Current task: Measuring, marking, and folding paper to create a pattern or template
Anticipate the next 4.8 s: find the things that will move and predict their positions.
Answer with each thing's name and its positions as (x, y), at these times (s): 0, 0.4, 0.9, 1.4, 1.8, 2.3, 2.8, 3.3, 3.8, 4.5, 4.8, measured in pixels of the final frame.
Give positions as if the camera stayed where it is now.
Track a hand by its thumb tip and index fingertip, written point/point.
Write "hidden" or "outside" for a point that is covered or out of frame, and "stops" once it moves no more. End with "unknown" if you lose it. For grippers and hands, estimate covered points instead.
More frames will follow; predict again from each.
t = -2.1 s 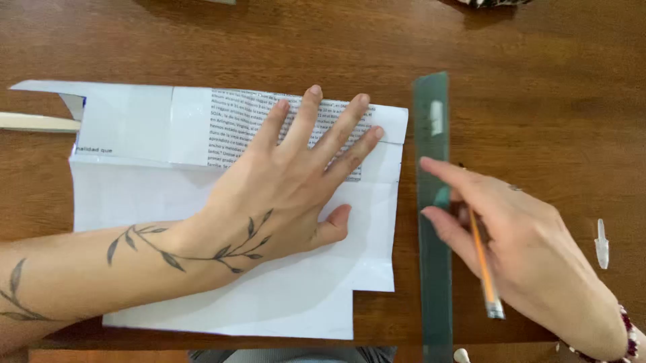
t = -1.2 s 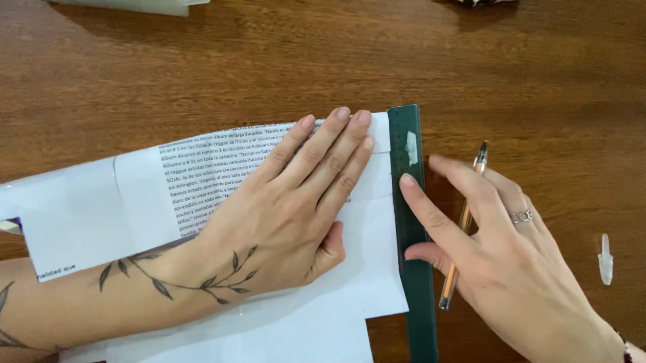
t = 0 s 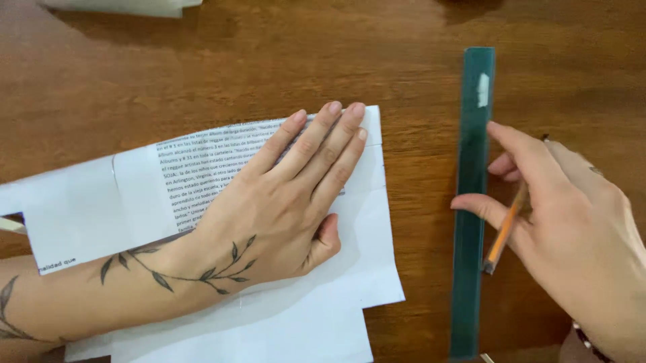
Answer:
translucent teal ruler: (471, 202) (484, 134) (485, 264) (431, 246) (422, 229) (417, 220) stops
orange ballpoint pen: (517, 206) (548, 185) (553, 319) (511, 231) (469, 176) (466, 173) stops
white paper template: (220, 242) (210, 251) (210, 262) (214, 252) (213, 240) (231, 203) (230, 203) (228, 203) (227, 206) stops
left hand: (338, 217)/(365, 132) (330, 223)/(363, 140) (333, 224)/(365, 145) (336, 218)/(366, 137) (338, 210)/(374, 127) stops
right hand: (459, 207)/(492, 132) (501, 170)/(501, 153) (525, 288)/(496, 276) (466, 189)/(449, 165) (407, 208)/(406, 135) (403, 216)/(405, 138) (398, 211)/(403, 135) (400, 213)/(404, 141) stops

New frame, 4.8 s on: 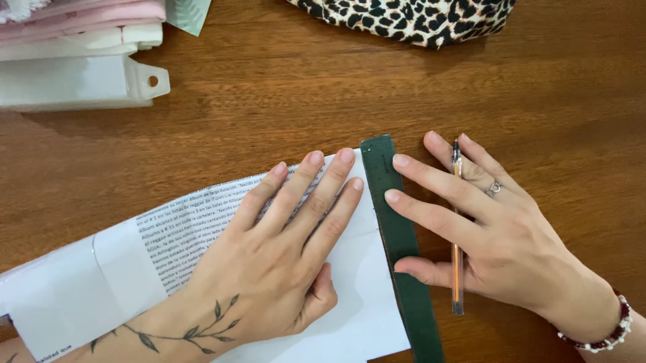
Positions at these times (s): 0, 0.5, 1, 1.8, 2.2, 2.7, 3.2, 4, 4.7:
translucent teal ruler: (406, 267) (406, 267) (407, 268) (408, 267) (408, 267) (408, 266) (409, 274) (410, 286) (411, 286)
white paper template: (207, 289) (208, 291) (209, 292) (212, 292) (211, 293) (214, 293) (213, 304) (218, 318) (219, 319)
left hand: (330, 270)/(358, 183) (334, 268)/(355, 178) (333, 268)/(356, 179) (335, 269)/(357, 180) (335, 269)/(357, 180) (335, 269)/(358, 181) (366, 309)/(356, 182) (380, 354)/(356, 188) (380, 355)/(356, 188)

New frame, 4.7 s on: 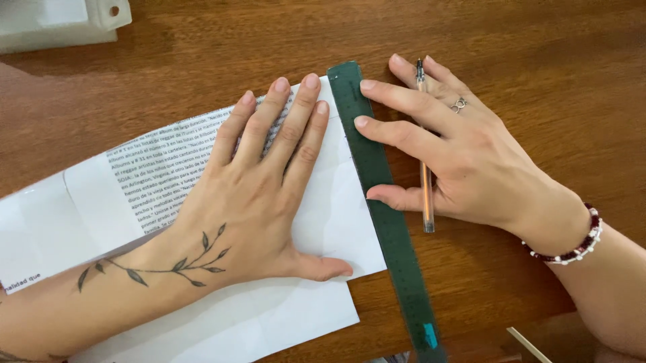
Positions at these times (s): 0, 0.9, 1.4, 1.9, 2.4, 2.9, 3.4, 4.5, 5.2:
translucent teal ruler: (388, 212) (386, 217) (377, 202) (375, 183) (368, 169) (369, 167) (370, 168) (369, 166) (367, 177)
orange ballpoint pen: (424, 146) (422, 147) (416, 134) (414, 119) (410, 118) (410, 119) (408, 117) (411, 117) (409, 156)
white paper template: (186, 235) (183, 212) (178, 203) (182, 200) (182, 198) (180, 195) (182, 199) (181, 199) (173, 200)
left hand: (357, 276)/(322, 105) (360, 285)/(339, 118) (356, 287)/(328, 100) (354, 261)/(330, 95) (351, 255)/(329, 97) (353, 256)/(333, 97) (360, 264)/(334, 94) (361, 265)/(344, 96) (352, 268)/(335, 100)
right hand: (368, 191)/(362, 127) (367, 192)/(361, 126) (361, 169)/(351, 102) (363, 145)/(353, 79) (358, 143)/(347, 78) (357, 143)/(349, 80) (346, 151)/(347, 79) (359, 133)/(349, 74) (334, 192)/(389, 150)

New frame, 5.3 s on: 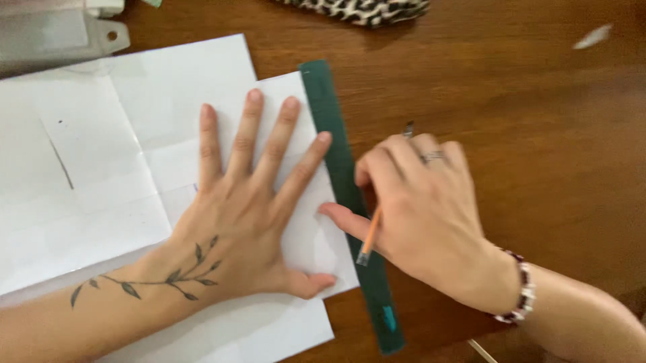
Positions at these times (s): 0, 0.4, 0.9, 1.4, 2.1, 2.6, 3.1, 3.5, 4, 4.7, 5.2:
translucent teal ruler: (352, 205) (354, 219) (358, 226) (333, 251) (330, 242) (325, 238) (323, 208) (324, 205) (335, 222) (331, 224) (326, 222)
orange ballpoint pen: (386, 197) (365, 200) (358, 192) (330, 222) (399, 250) (410, 221) (396, 197) (404, 195) outside outside outside
left hand: (339, 285)/(326, 133) (330, 288)/(326, 143) (321, 243)/(299, 158) (315, 250)/(284, 130) (330, 245)/(299, 143) (336, 263)/(303, 115) (343, 258)/(295, 111) (345, 244)/(299, 108) (338, 251)/(303, 107) (332, 249)/(309, 115) (341, 257)/(299, 110)
right hand: (321, 212)/(370, 184) (319, 203)/(356, 153) (317, 208)/(358, 155) (289, 228)/(323, 183) (345, 267)/(345, 240) (383, 258)/(348, 194) (353, 235)/(338, 188) (374, 238)/(349, 186) outside outside outside

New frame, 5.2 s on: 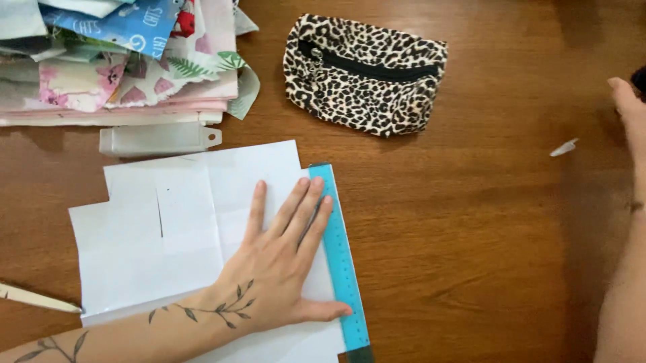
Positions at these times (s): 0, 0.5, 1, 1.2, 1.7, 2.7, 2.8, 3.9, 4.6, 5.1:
translucent teal ruler: (343, 282) (340, 261) (344, 250) (348, 250) (352, 254) (351, 253) (349, 252) (342, 244) stops
orange ballpoint pen: (617, 174) (473, 252) (460, 212) (461, 209) (461, 211) (456, 214) (452, 207) (419, 232) stops
left hand: (353, 315)/(329, 198) (354, 307)/(328, 192) (357, 297)/(332, 189) (360, 298)/(334, 187) (366, 296)/(336, 187) (369, 298)/(338, 186) (367, 296)/(337, 184) (361, 292)/(333, 183) stops
right hand: (617, 77)/(622, 91) (550, 248)/(461, 207) (433, 226)/(424, 219) (437, 223)/(429, 219) (435, 220)/(428, 216) (440, 217)/(439, 208) (438, 209)/(435, 203) (374, 236)/(381, 240) (371, 235)/(375, 241) (368, 231)/(375, 236)

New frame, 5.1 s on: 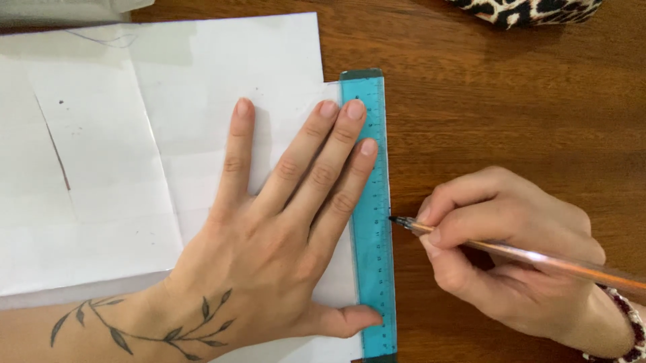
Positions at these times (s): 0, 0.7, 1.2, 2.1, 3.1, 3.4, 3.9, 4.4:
orange ballpoint pen: (523, 255) (522, 247) (541, 187) (529, 201) (536, 205) (593, 141) (539, 295) (520, 283)
right hand: (423, 230)/(434, 243) (425, 219)/(434, 224) (449, 179)/(480, 175) (414, 181)/(428, 191) (421, 180)/(429, 190) (509, 154)/(534, 138) (444, 279)/(453, 271) (428, 261)/(439, 257)

